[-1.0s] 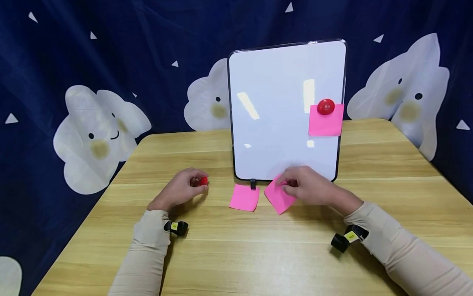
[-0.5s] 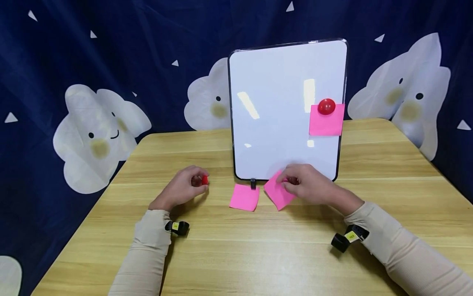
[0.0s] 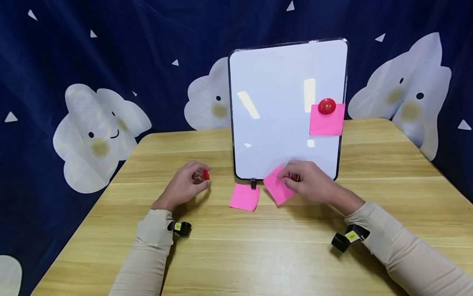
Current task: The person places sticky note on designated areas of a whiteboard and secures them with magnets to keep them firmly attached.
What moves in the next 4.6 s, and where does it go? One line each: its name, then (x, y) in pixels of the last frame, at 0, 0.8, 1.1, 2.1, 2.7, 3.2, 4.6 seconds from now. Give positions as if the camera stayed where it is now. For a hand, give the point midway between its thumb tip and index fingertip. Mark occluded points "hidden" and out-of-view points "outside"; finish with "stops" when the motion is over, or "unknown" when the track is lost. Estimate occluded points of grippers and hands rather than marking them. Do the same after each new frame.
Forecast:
pink sticky note: (279, 185) (279, 170) (280, 166) (282, 152) (285, 150) stops
red round magnet: (206, 175) (208, 171) (210, 171) (221, 150) (239, 138) (257, 139) (277, 140)
left hand: (208, 177) (210, 174) (212, 173) (223, 151) (240, 139) (259, 140) (279, 140)
right hand: (281, 182) (284, 169) (285, 166) (289, 151) (293, 148) stops

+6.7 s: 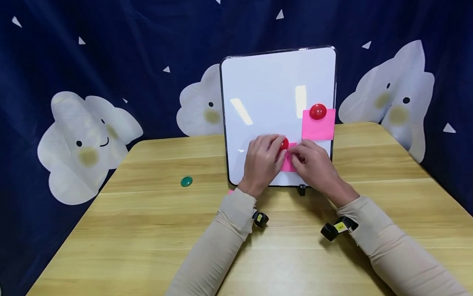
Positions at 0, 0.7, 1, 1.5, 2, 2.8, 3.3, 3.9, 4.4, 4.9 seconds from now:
pink sticky note: (231, 192) (231, 192) (231, 192) (231, 192) (231, 192) (231, 192) (231, 192) (231, 192) (223, 204) (227, 210)
left hand: (284, 143) (283, 146) (280, 146) (274, 152) (263, 158) (237, 168) (217, 169) (193, 170) (186, 174) (185, 177)
right hand: (289, 155) (290, 155) (290, 156) (290, 157) (285, 160) (266, 177) (256, 187) (252, 197) (251, 203) (248, 203)

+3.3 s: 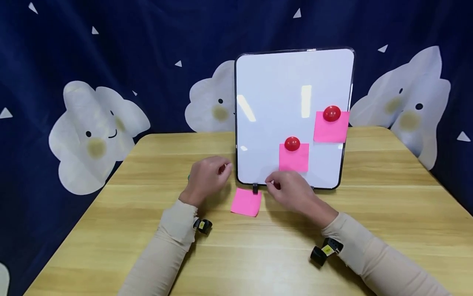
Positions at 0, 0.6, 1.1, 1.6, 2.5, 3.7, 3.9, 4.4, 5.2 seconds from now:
pink sticky note: (246, 202) (246, 202) (250, 203) (251, 207) (255, 209) (261, 208) (259, 208) (259, 203) (259, 203)
left hand: (227, 167) (203, 166) (195, 170) (193, 173) (195, 175) stops
right hand: (266, 186) (261, 196) (260, 202) (257, 202) (258, 203) (260, 192) (258, 195) (257, 194) (257, 190)

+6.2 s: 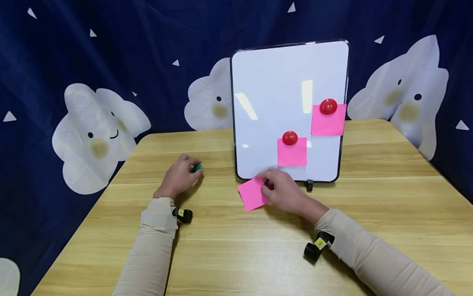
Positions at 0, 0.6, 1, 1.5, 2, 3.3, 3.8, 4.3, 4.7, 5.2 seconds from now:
pink sticky note: (253, 193) (254, 193) (253, 192) (253, 189) (251, 184) (253, 174) (251, 160) (255, 146) (253, 141) (252, 132)
green round magnet: (197, 167) (200, 166) (202, 164) (203, 164) (207, 163) (212, 161) stops
left hand: (200, 167) (203, 167) (204, 164) (206, 164) (210, 163) (214, 161) stops
right hand: (257, 184) (258, 183) (257, 183) (257, 184) (258, 181) (259, 172) (260, 158) (263, 145) (260, 140) (258, 134)

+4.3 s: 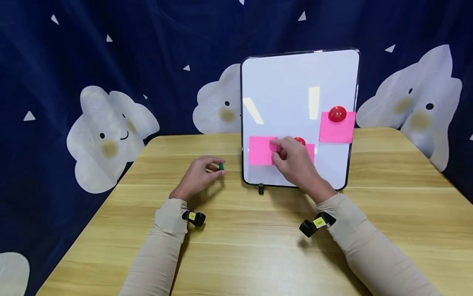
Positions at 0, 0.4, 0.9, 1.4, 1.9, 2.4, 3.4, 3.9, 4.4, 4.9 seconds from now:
pink sticky note: (262, 150) (261, 146) (260, 137) (262, 136) (260, 136) (261, 134) (261, 134) (262, 133) stops
green round magnet: (221, 167) (220, 165) (221, 164) (223, 158) (224, 144) (232, 135) (242, 123) (253, 122) (256, 119) (261, 118)
left hand: (224, 168) (223, 166) (224, 165) (225, 158) (226, 144) (234, 135) (245, 122) (257, 121) (259, 117) (264, 118)
right hand: (271, 149) (267, 144) (266, 139) (268, 136) (265, 138) (266, 137) (266, 138) (266, 137) stops

